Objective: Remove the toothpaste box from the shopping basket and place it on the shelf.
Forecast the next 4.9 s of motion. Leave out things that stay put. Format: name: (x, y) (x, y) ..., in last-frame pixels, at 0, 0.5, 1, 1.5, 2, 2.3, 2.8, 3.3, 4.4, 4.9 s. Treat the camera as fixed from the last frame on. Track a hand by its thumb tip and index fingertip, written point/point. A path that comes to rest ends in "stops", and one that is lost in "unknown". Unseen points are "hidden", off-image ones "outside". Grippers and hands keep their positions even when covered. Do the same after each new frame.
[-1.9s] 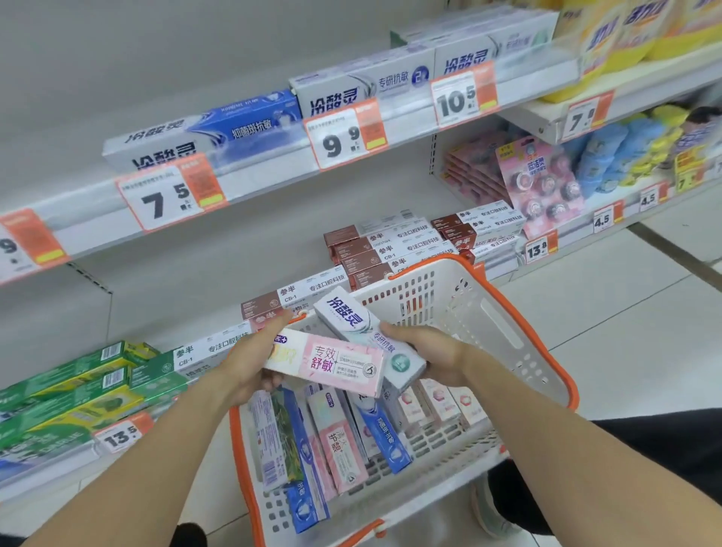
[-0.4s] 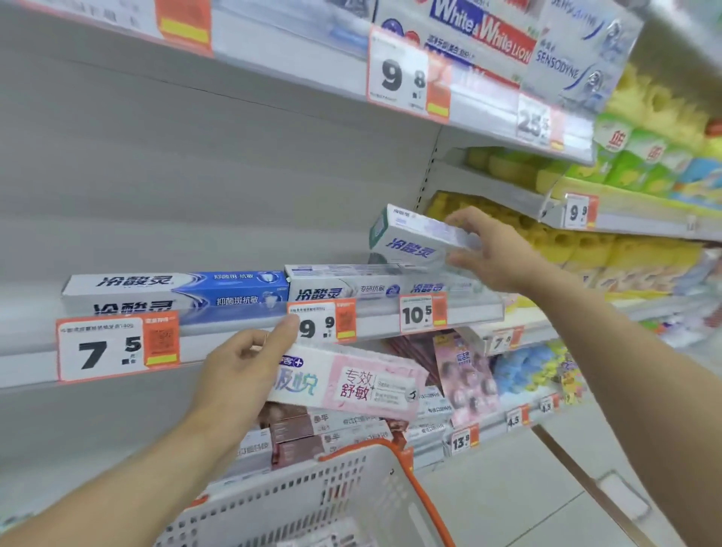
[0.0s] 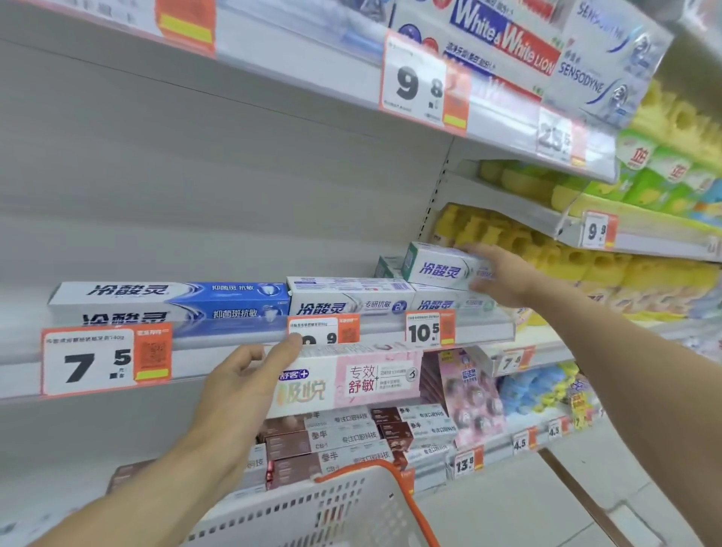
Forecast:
pale pink and white toothpaste box: (344, 380) (254, 380) outside outside outside outside outside stops
left hand: (302, 338)/(297, 365) (145, 313)/(180, 348) outside outside outside outside outside outside outside outside
right hand: (472, 286)/(464, 247) (238, 402)/(219, 347) outside outside outside outside (23, 472)/(1, 479) outside outside outside

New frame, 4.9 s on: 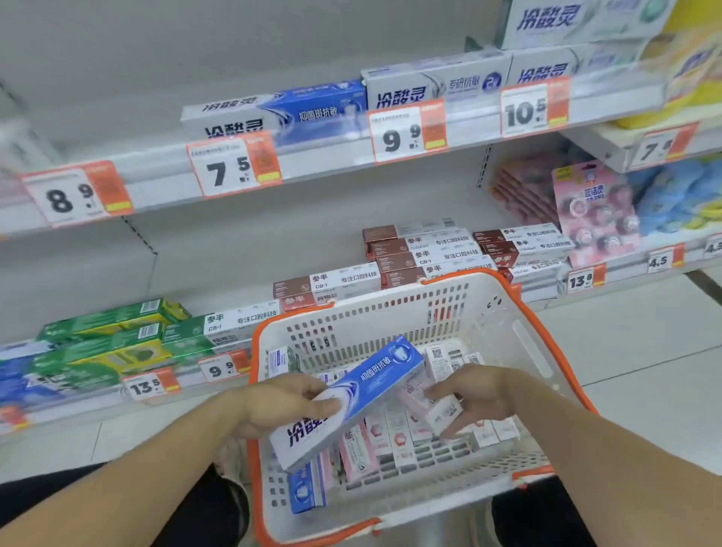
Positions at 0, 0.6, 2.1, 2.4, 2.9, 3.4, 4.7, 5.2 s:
blue and white toothpaste box: (347, 401) (259, 189) (284, 91) (276, 88) stops
pale pink and white toothpaste box: (429, 400) (375, 259) (473, 24) (451, 13) (373, 31) (103, 42) outside outside
left hand: (344, 407)/(339, 412) (250, 208)/(241, 198) (289, 92)/(277, 80) (263, 72)/(237, 52) (213, 84)/(184, 68) (8, 178)/outside outside (202, 235)/(204, 248)
right hand: (425, 403)/(427, 405) (421, 286)/(392, 251) (509, 42)/(500, 1) (485, 36)/outside (414, 50)/(403, 6) (192, 74)/(158, 19) outside/(4, 129) (240, 244)/(237, 262)

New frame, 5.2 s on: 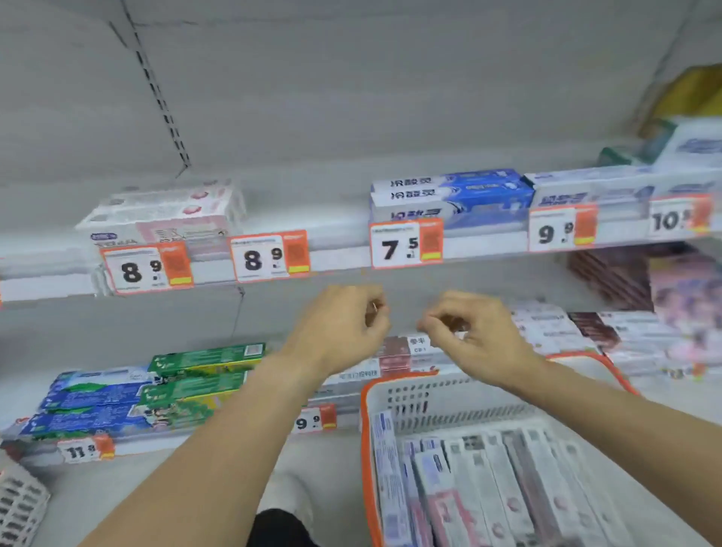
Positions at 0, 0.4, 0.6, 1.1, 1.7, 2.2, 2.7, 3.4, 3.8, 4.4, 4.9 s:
blue and white toothpaste box: hidden (415, 523) (415, 523) (415, 523) (413, 520) (450, 517) (455, 506) (557, 360) (549, 245) (517, 226) (505, 217)
white and purple toothpaste box: (389, 476) (389, 476) (389, 476) (401, 497) (467, 515) (491, 500) (506, 475) (624, 326) (596, 280) (551, 126) (568, 150)
left hand: (384, 306)/(383, 318) (466, 488)/(460, 482) (455, 506)/(448, 490) (392, 456)/(393, 426) (415, 496)/(408, 500) (457, 515)/(451, 530) (468, 514)/(463, 511) (589, 344)/(562, 341) (601, 231)/(566, 221) (524, 191)/(513, 209) (504, 194)/(489, 205)
right hand: (424, 320)/(425, 338) (542, 450)/(568, 465) (526, 495)/(524, 493) (393, 527)/(406, 477) outside/(465, 521) (483, 525)/(499, 491) (512, 489)/(499, 482) (706, 367)/(624, 334) (622, 305)/(595, 289) (574, 143)/(569, 108) (599, 150)/(572, 130)

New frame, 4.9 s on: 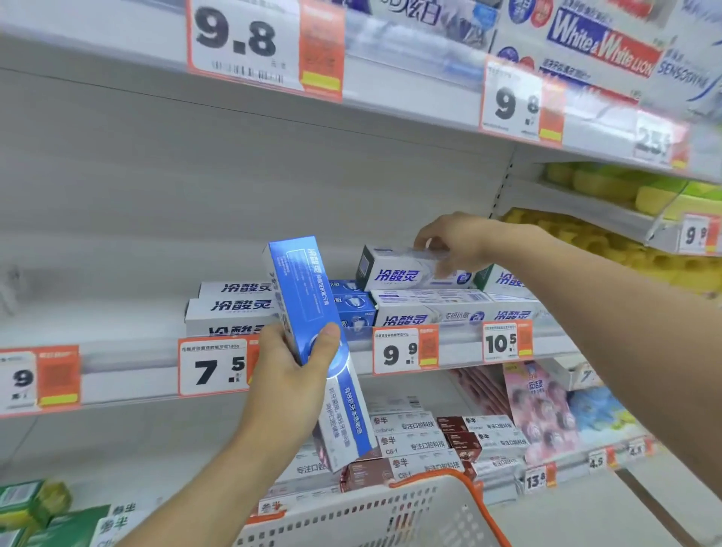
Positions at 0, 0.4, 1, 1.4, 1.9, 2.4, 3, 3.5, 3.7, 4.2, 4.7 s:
white and green toothpaste box: (513, 279) (513, 279) (513, 279) (513, 279) (513, 279) (513, 279) (513, 279) (513, 279) (513, 279) (538, 279) (536, 278)
blue and white toothpaste box: (322, 353) (328, 351) (325, 354) (322, 353) (322, 353) (327, 355) (304, 325) (322, 340) (325, 344) (328, 343) (355, 323)
white and purple toothpaste box: (415, 268) (423, 267) (425, 265) (424, 262) (424, 270) (416, 274) (418, 283) stops
left hand: (330, 321)/(317, 329) (343, 324)/(327, 328) (341, 326)/(323, 327) (340, 325)/(324, 325) (339, 323)/(321, 326) (342, 326)/(324, 328) (325, 300)/(297, 308) (344, 320)/(306, 298) (349, 325)/(308, 292) (352, 324)/(308, 310) (377, 314)/(347, 313)
right hand: (439, 273)/(418, 250) (444, 270)/(422, 243) (445, 268)/(422, 240) (448, 262)/(423, 235) (451, 267)/(421, 243) (436, 274)/(410, 254) (429, 283)/(413, 270) (405, 302)/(400, 273) (441, 291)/(437, 265) (509, 285)/(508, 256) (464, 324)/(465, 291)

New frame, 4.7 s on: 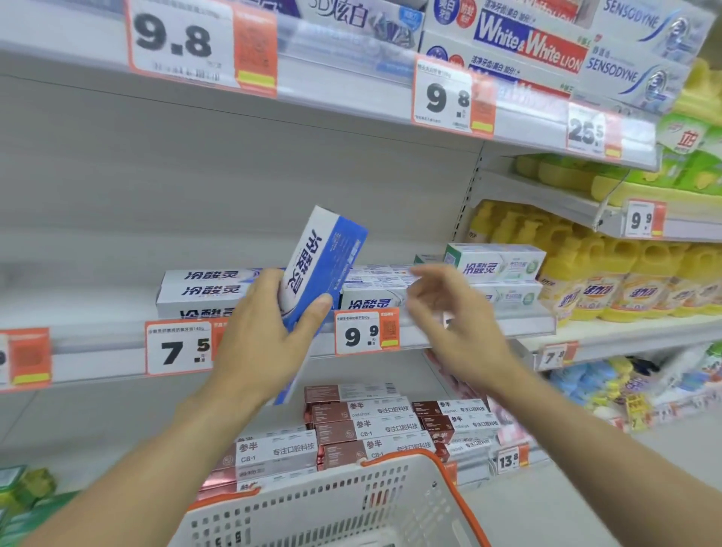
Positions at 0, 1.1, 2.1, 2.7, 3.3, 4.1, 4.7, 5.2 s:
blue and white toothpaste box: (307, 302) (336, 350) (239, 242) (253, 261) stops
left hand: (325, 293)/(300, 294) (263, 322)/(255, 313) (168, 234)/(161, 252) (194, 259)/(168, 278) (296, 497)/(273, 524) outside outside outside
right hand: (410, 302)/(411, 272) (423, 355)/(415, 336) (294, 218)/(299, 212) (299, 260)/(307, 268) (326, 457)/(333, 486) outside outside (408, 526)/(394, 525)

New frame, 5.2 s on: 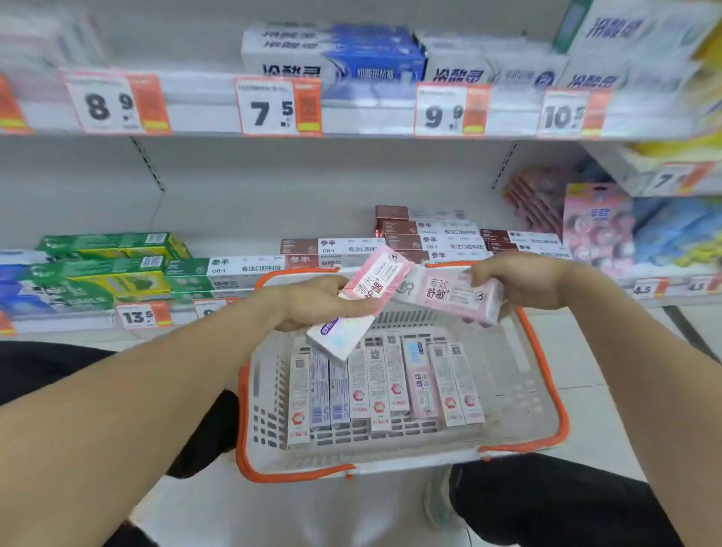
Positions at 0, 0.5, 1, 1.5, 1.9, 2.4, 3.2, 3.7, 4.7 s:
coral pink and white toothpaste box: (360, 302) (358, 238) (267, 193) (34, 197) outside outside outside outside outside
pale pink and white toothpaste box: (446, 292) (468, 177) (383, 177) (155, 154) (54, 120) outside outside outside outside
left hand: (377, 310)/(371, 305) (343, 256)/(362, 231) (268, 199)/(259, 155) (82, 107)/(127, 131) outside/(3, 99) outside outside outside (82, 88)/(30, 1)
right hand: (466, 288)/(452, 292) (519, 197)/(489, 180) (451, 227)/(411, 204) (209, 217)/(237, 189) (158, 188)/(142, 143) outside (71, 2)/outside (65, 66)/(57, 62) (180, 28)/outside

